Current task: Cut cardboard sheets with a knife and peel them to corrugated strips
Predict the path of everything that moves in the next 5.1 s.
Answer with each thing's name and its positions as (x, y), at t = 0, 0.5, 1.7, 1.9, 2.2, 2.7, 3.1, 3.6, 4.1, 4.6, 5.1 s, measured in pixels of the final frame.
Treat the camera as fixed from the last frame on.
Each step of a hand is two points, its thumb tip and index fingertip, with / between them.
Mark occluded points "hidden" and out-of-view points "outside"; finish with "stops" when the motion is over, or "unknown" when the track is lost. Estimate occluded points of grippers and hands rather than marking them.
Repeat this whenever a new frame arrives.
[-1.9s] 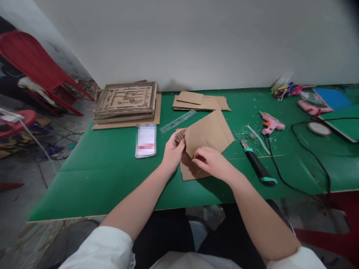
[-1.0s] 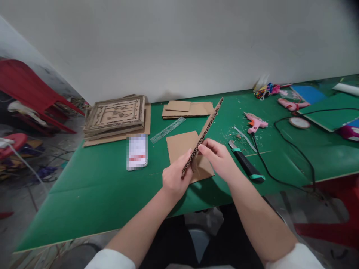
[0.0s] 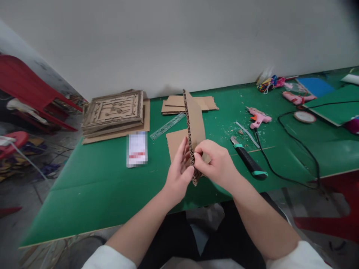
brown corrugated cardboard sheet with a torn tab: (195, 133) (187, 132) (203, 130) (204, 130) (201, 127) (202, 128) (204, 129) (207, 130) (215, 129) (217, 127) (211, 128)
left hand: (193, 164)/(186, 140) (180, 138)/(180, 129) (190, 155)/(201, 135) (191, 155)/(201, 134) (194, 156)/(204, 132) (197, 156)/(209, 133) (196, 156)/(208, 132) (199, 157)/(211, 134) (200, 156)/(213, 131) (201, 154)/(214, 129) (199, 154)/(216, 129)
right hand: (198, 154)/(200, 161) (183, 171)/(182, 175) (217, 147)/(215, 145) (221, 143)/(218, 137) (224, 143)/(221, 134) (228, 139)/(223, 134) (228, 139)/(223, 138) (229, 140)/(226, 145) (233, 137)/(226, 142) (229, 137)/(225, 136) (227, 139)/(224, 142)

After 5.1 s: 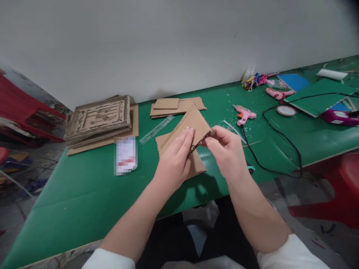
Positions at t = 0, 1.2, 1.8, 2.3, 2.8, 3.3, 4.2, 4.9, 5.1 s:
brown corrugated cardboard sheet with a torn tab: (191, 129) (199, 128) (190, 127) (188, 123) (191, 126) (185, 119) (202, 118) (198, 122) (198, 123)
left hand: (184, 155)/(196, 130) (184, 153)/(197, 128) (184, 150)/(195, 125) (179, 148)/(187, 121) (183, 149)/(192, 123) (178, 140)/(183, 116) (197, 149)/(197, 118) (196, 150)/(203, 121) (196, 149)/(204, 120)
right hand: (206, 139)/(203, 142) (203, 137)/(200, 139) (199, 140)/(201, 144) (216, 130)/(207, 134) (207, 132)/(200, 132) (222, 126)/(213, 120) (201, 142)/(200, 136) (210, 138)/(208, 145) (211, 138)/(209, 146)

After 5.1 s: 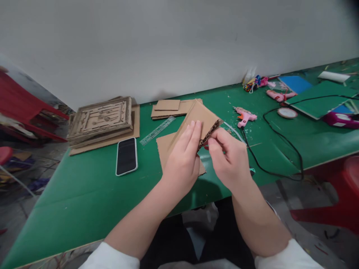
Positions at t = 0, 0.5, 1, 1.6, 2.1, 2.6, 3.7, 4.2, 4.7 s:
brown corrugated cardboard sheet with a torn tab: (197, 125) (196, 125) (196, 126) (204, 127) (204, 125) (202, 126) (211, 127) (209, 125) (208, 125)
left hand: (196, 151)/(203, 122) (200, 149)/(204, 122) (201, 149)/(205, 123) (195, 152)/(203, 125) (194, 152)/(204, 124) (197, 153)/(211, 126) (198, 154)/(208, 128) stops
right hand: (211, 140)/(209, 148) (210, 141)/(207, 146) (210, 142)/(207, 146) (208, 142)/(208, 148) (207, 139)/(205, 144) (214, 139)/(208, 139) (218, 138)/(215, 145) (217, 132)/(213, 139) (216, 135)/(214, 138)

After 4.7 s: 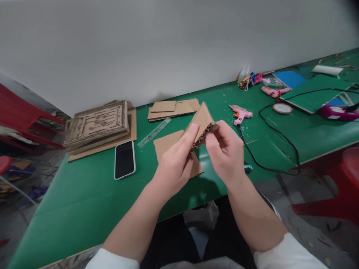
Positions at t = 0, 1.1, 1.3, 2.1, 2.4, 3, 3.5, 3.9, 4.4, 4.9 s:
brown corrugated cardboard sheet with a torn tab: (200, 125) (185, 129) (183, 128) (187, 122) (181, 129) (176, 138) (174, 137) (176, 137) (176, 141) (176, 144)
left hand: (189, 154)/(199, 127) (180, 150)/(193, 129) (180, 150)/(193, 129) (197, 165)/(190, 133) (164, 149)/(180, 138) (167, 162)/(169, 143) (166, 159)/(168, 146) (164, 155)/(161, 139) (161, 152)/(146, 137) (155, 148)/(150, 138)
right hand: (208, 134)/(205, 138) (198, 135)/(194, 134) (198, 135)/(196, 135) (194, 135)/(184, 132) (175, 152)/(167, 152) (169, 158)/(165, 156) (169, 158)/(165, 157) (170, 157)/(167, 157) (171, 161)/(169, 163) (172, 166)/(170, 167)

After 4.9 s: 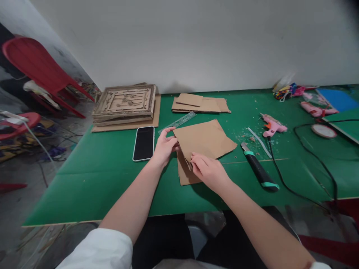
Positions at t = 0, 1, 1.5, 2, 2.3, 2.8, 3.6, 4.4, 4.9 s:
brown corrugated cardboard sheet with a torn tab: (204, 141) (216, 137) (212, 137) (212, 137) (209, 138) (203, 135) (204, 135) (199, 134) (198, 134)
left hand: (180, 139)/(176, 129) (193, 150)/(192, 143) (193, 151)/(190, 145) (192, 149)/(190, 146) (195, 154)/(198, 148) (193, 148)/(193, 145) (195, 152)/(192, 147) (195, 151)/(190, 142) (194, 152)/(189, 143)
right hand: (195, 163)/(192, 163) (198, 151)/(197, 147) (197, 151)/(195, 152) (198, 151)/(195, 151) (197, 152)/(194, 153) (201, 153)/(199, 149) (203, 154)/(201, 154) stops

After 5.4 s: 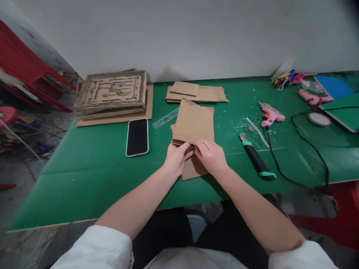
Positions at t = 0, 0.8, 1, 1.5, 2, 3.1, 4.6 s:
brown corrugated cardboard sheet with a torn tab: (194, 125) (189, 124) (190, 125) (188, 125) (192, 123) (209, 128) (207, 131)
left hand: (193, 145)/(189, 136) (190, 141)/(188, 135) (192, 143)/(191, 137) (194, 146)/(193, 142) (188, 139)/(188, 135) (198, 145)/(199, 142) (196, 147)/(194, 140)

